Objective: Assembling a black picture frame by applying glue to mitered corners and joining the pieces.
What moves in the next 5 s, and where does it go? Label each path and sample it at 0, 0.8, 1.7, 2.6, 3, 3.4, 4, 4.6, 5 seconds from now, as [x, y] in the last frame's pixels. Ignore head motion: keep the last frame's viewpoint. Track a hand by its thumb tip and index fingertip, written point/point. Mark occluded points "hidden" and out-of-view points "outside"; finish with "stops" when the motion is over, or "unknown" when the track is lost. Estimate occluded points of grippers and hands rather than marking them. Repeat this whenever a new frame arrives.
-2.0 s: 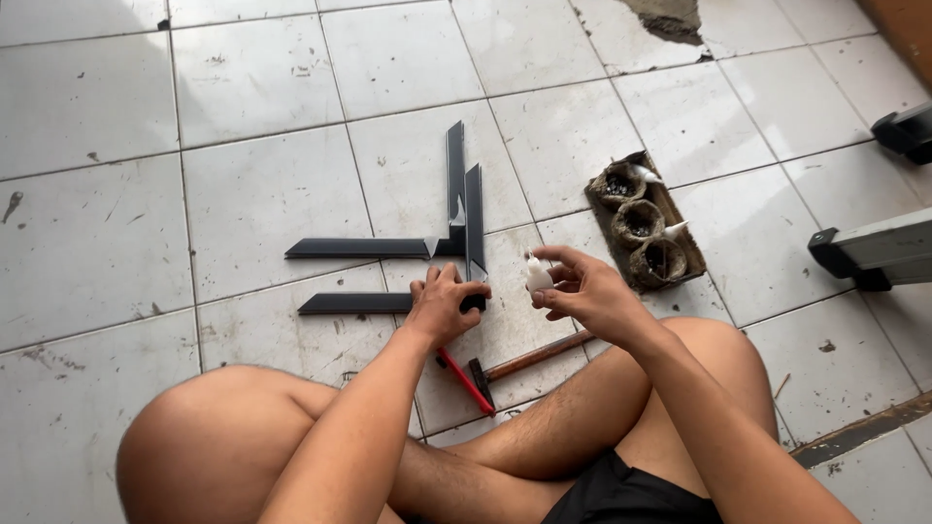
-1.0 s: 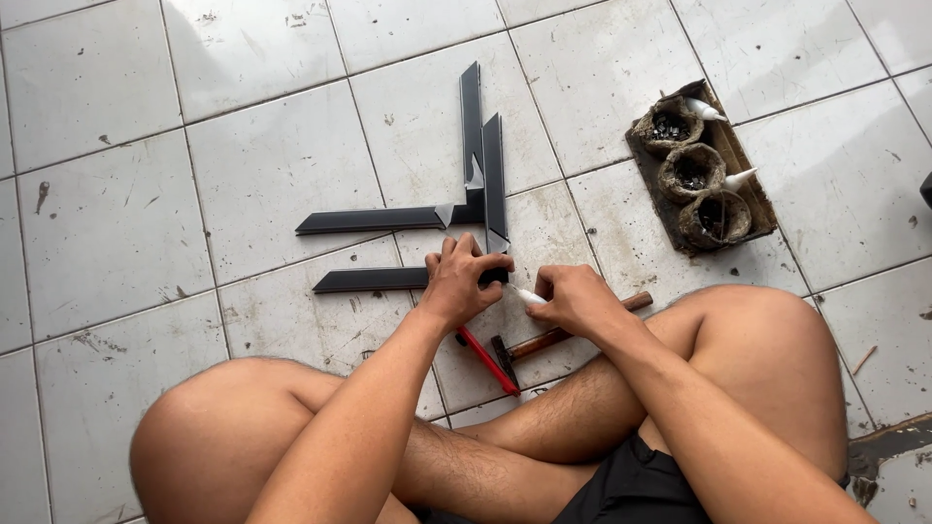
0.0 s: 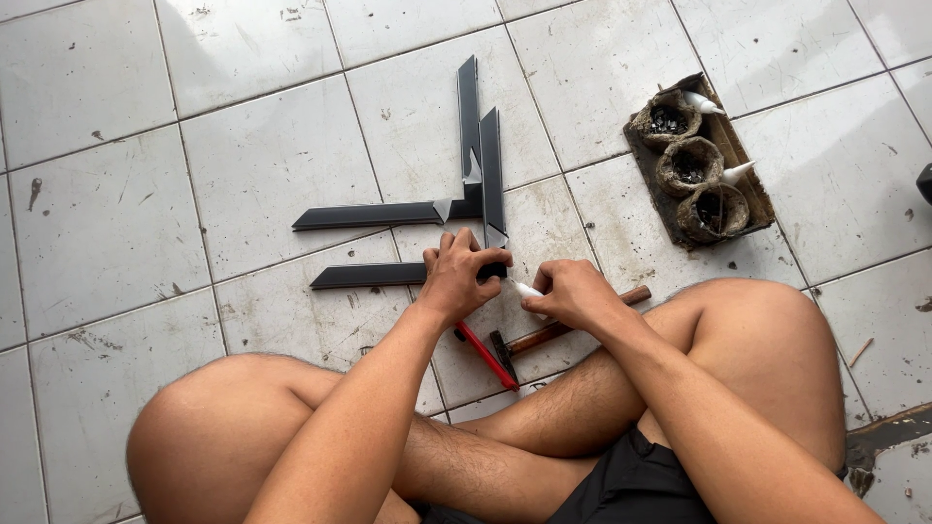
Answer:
small white glue bottle: [530, 293] [529, 292] [529, 292] [611, 207] [623, 220] [597, 240] stops
right hand: [528, 303]/[538, 298] [529, 303]/[537, 298] [528, 303]/[538, 297] [603, 217]/[617, 199] [613, 234]/[624, 213] [534, 281]/[542, 283] [522, 282]/[522, 273] [546, 246]/[553, 281] [543, 244]/[555, 279]

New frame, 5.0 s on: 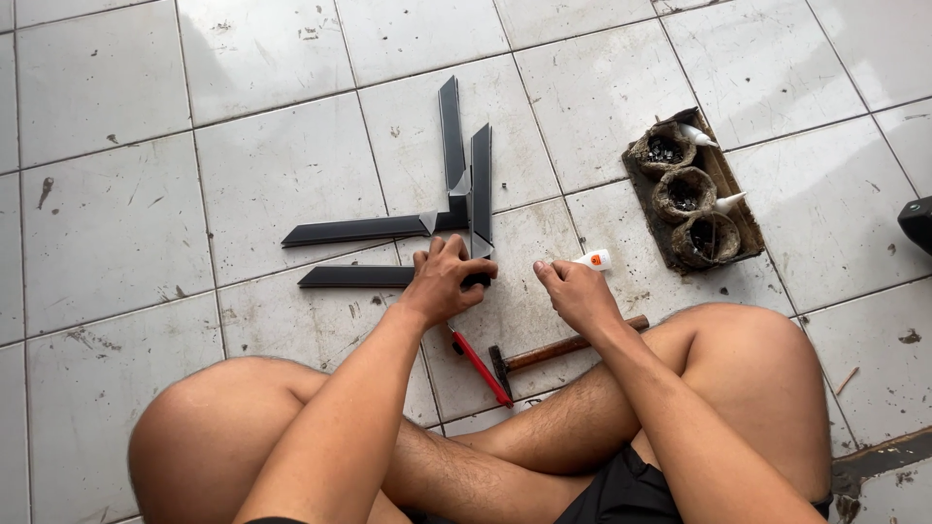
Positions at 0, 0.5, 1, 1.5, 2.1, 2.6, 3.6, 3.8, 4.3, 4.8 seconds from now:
black L-shaped frame half: [478, 277] [478, 278] [479, 276] [481, 276] [513, 305] [501, 292] [475, 287] [474, 307] [478, 292] [489, 296]
small white glue bottle: [594, 261] [594, 261] [594, 261] [594, 261] [594, 261] [594, 261] [594, 261] [587, 265] [572, 265] [542, 296]
left hand: [478, 290]/[490, 277] [491, 294]/[488, 280] [498, 303]/[494, 257] [468, 296]/[475, 224] [453, 290]/[484, 341] [498, 265]/[468, 233] [500, 300]/[487, 265] [486, 320]/[480, 282] [484, 303]/[480, 265] [490, 303]/[497, 270]
right hand: [541, 262]/[551, 297] [532, 274]/[547, 303] [529, 273]/[543, 302] [525, 289]/[515, 291] [514, 278]/[515, 282] [515, 280]/[521, 278] [518, 320]/[502, 265] [598, 288]/[593, 255] [585, 282]/[572, 261] [533, 313]/[527, 294]

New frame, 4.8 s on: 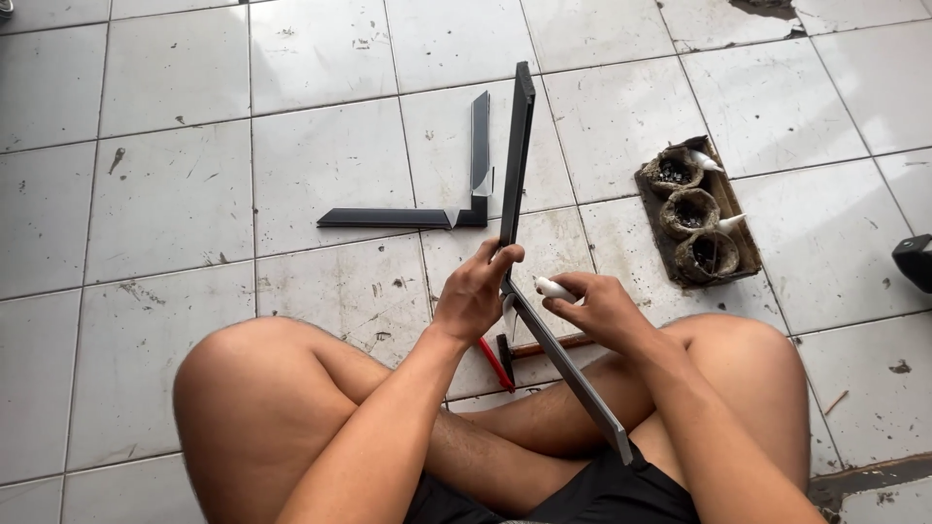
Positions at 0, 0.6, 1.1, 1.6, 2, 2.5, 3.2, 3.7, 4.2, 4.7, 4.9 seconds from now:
small white glue bottle: [555, 290] [551, 294] [556, 288] [550, 291] [551, 291] [550, 291] [551, 291] [554, 288] [587, 255] [575, 271] [578, 279]
left hand: [506, 291]/[516, 259] [506, 293]/[527, 264] [502, 285]/[529, 264] [500, 289]/[527, 263] [500, 285]/[526, 264] [500, 283]/[528, 264] [501, 282]/[531, 264] [500, 280]/[529, 264] [512, 293]/[530, 262] [525, 290]/[524, 252] [535, 295]/[523, 253]
right hand: [546, 299]/[542, 283] [543, 302]/[541, 295] [546, 299]/[544, 290] [540, 300]/[541, 293] [539, 300]/[541, 295] [539, 298]/[547, 303] [535, 297]/[550, 310] [539, 293]/[549, 307] [572, 253]/[578, 260] [557, 278]/[555, 288] [558, 285]/[575, 310]

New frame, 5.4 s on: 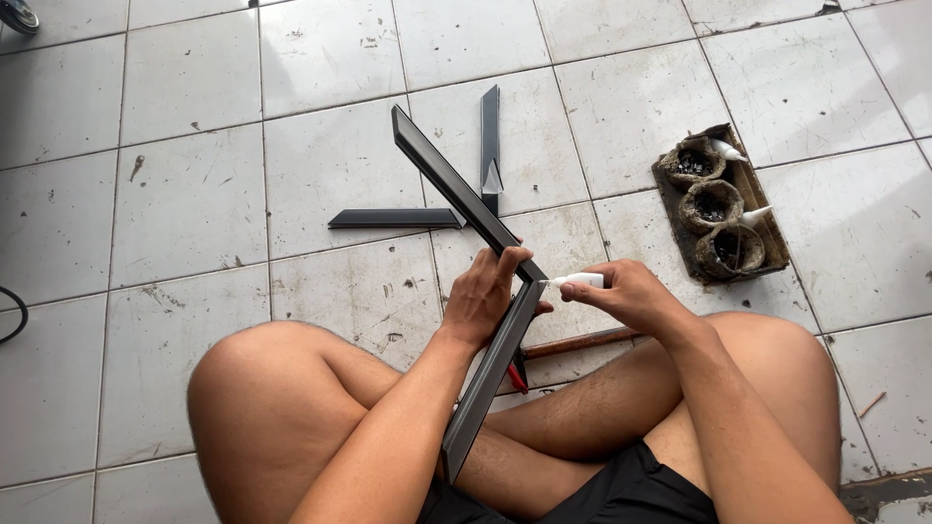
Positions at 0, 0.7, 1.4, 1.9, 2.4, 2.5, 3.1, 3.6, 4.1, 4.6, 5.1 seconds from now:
small white glue bottle: [581, 281] [583, 279] [586, 279] [623, 237] [626, 252] stops
left hand: [552, 309]/[524, 260] [550, 309]/[525, 260] [552, 308]/[524, 259] [547, 302]/[517, 255] [549, 299]/[515, 251] [554, 300]/[523, 251] [496, 257]/[524, 247] [567, 283]/[520, 223] [500, 227]/[498, 235] [500, 231]/[496, 243] [504, 236]/[500, 248]
right hand: [557, 287]/[583, 310] [557, 282]/[569, 303] [562, 281]/[572, 305] [619, 248]/[624, 235] [628, 239]/[638, 223] [574, 246]/[589, 227] [604, 233]/[584, 260] [589, 234]/[559, 243] [589, 229]/[557, 245] stops

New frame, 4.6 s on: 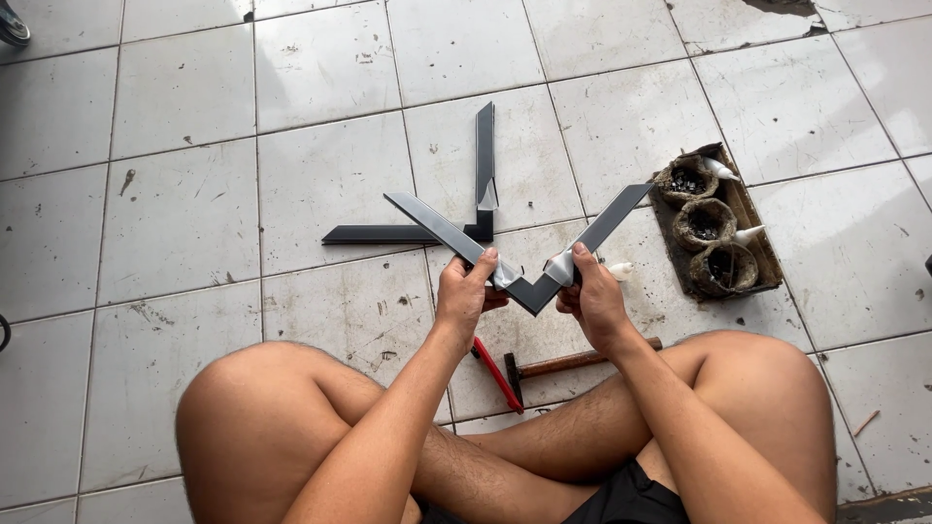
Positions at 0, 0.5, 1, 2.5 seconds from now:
black L-shaped frame half: [534, 300] [536, 306] [587, 268] [439, 277]
black L-shaped frame half: [482, 231] [482, 231] [482, 231] [567, 159]
left hand: [495, 250]/[491, 261] [499, 255]/[494, 266] [462, 255]/[450, 212] [530, 238]/[521, 172]
right hand: [579, 246]/[552, 266] [580, 245]/[552, 271] [626, 213]/[592, 234] [553, 241]/[509, 264]

